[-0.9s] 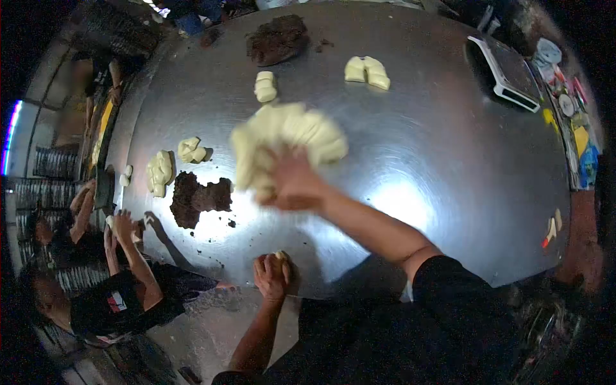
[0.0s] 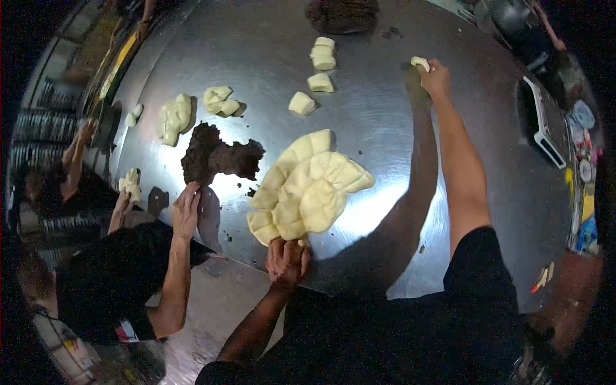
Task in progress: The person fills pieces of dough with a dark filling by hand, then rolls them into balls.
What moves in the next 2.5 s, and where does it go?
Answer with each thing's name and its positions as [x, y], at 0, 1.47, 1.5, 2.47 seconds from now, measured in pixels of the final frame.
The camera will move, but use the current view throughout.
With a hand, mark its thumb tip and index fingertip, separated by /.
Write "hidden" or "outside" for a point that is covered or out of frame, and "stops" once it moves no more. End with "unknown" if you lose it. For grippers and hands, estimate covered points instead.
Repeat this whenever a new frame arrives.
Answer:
bunch of pale dough pieces: [420, 64] [217, 112] stops
small pale dough piece: [299, 244] [271, 268] [267, 268] [318, 258]
left hand: [303, 250]/[293, 239] [261, 261]/[264, 247] [260, 264]/[262, 250] [312, 244]/[320, 224]
right hand: [415, 68]/[421, 62] [275, 235]/[265, 217] [269, 209]/[259, 191] [333, 256]/[338, 231]

